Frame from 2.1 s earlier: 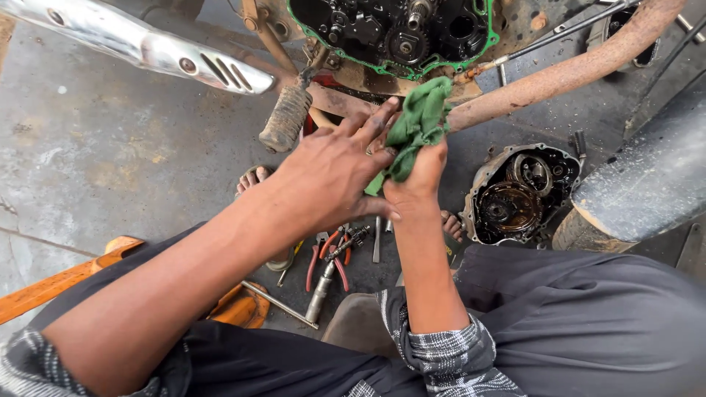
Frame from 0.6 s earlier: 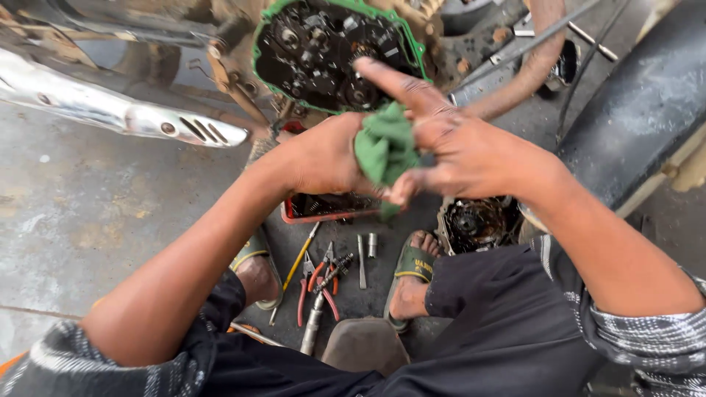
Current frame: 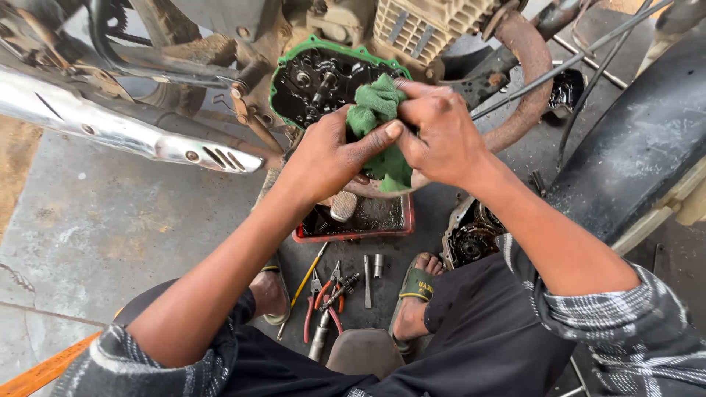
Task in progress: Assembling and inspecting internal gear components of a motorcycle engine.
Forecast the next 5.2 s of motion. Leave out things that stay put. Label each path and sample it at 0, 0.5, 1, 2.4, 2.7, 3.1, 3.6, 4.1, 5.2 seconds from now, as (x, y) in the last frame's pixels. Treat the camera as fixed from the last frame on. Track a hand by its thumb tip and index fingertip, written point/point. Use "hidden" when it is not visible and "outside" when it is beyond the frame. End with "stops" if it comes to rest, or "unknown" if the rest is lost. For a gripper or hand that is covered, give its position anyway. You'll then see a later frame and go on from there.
green cloth rag: (378, 127) (373, 115) (374, 125) hidden (291, 124) (274, 136) (278, 139) (284, 164) (316, 134)
left hand: (395, 134)/(381, 126) (380, 122)/(363, 101) (391, 129)/(367, 93) unknown
right hand: (392, 127)/(387, 114) (366, 104)/(381, 111) (376, 101)/(396, 127) (409, 100)/(410, 99) (389, 135)/(379, 103) (387, 123)/(388, 108) (389, 126)/(391, 114) (388, 124)/(391, 113) (384, 126)/(382, 112)

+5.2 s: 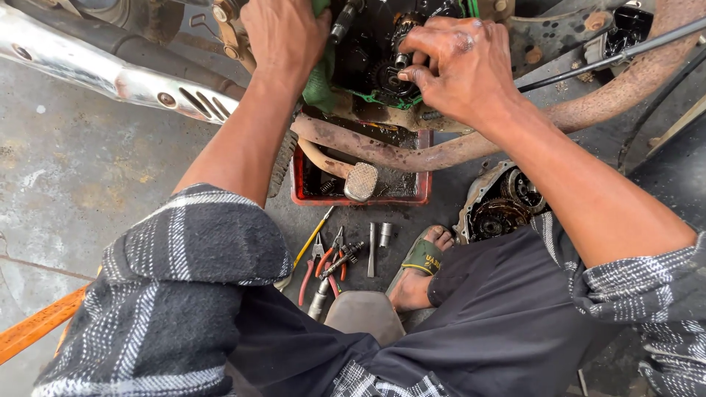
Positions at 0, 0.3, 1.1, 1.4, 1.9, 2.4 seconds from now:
green cloth rag: (320, 75) (315, 78) (298, 74) (318, 84) (319, 94) (321, 102)
left hand: (323, 8)/outside (305, 20)/(297, 4) (326, 12)/outside (350, 46)/(322, 27) (341, 37)/(322, 26) (330, 40)/(310, 46)

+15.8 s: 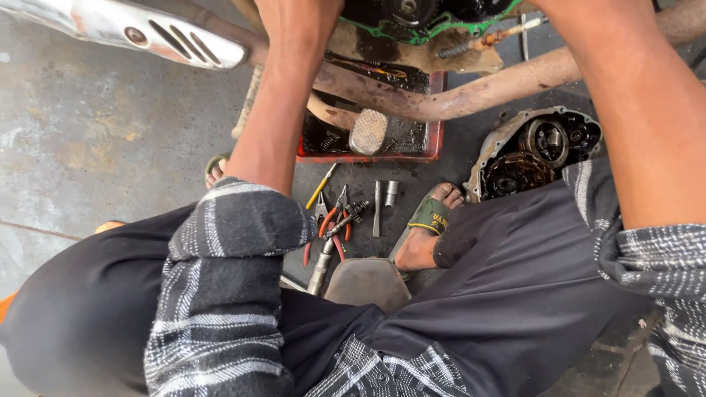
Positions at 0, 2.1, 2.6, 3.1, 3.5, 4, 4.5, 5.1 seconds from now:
green cloth rag: hidden hidden (536, 174) (453, 172) (388, 170) (331, 228) (348, 205) (354, 222)
steel shaft with gear: (347, 218) (347, 218) (353, 221) (351, 214) (381, 200) (444, 169) (448, 204) (422, 243)

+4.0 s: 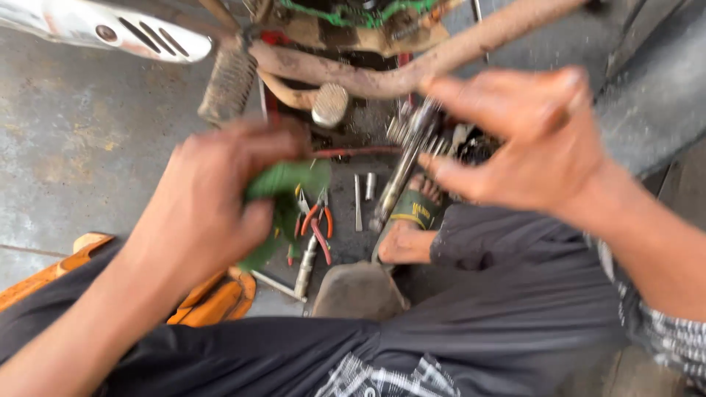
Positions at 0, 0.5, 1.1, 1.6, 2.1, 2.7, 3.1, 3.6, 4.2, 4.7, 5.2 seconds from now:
green cloth rag: (284, 193) (303, 174) (307, 186) (332, 197) (347, 210) (286, 165) (292, 157) (300, 148) (251, 127) (244, 139) (183, 226)
steel shaft with gear: (411, 154) (418, 189) (397, 230) (401, 235) (406, 236) (394, 241) (388, 220) (393, 213) (378, 185) (314, 135) (267, 131)
left hand: (266, 194)/(295, 155) (335, 169)/(324, 170) (312, 192)/(363, 146) (360, 242)/(400, 128) (368, 250)/(393, 161) (367, 255)/(360, 199) (372, 230)/(363, 184) (386, 219)/(357, 185) (365, 192)/(336, 139) (282, 121)/(249, 118) (156, 96)/(201, 118)
right hand: (431, 158)/(428, 88) (431, 179)/(415, 110) (420, 210)/(381, 157) (415, 204)/(382, 150) (408, 198)/(361, 160) (394, 258)/(376, 218) (393, 244)/(369, 184) (402, 245)/(363, 185) (373, 200)/(353, 128) (293, 159)/(271, 92) (194, 144)/(123, 62)

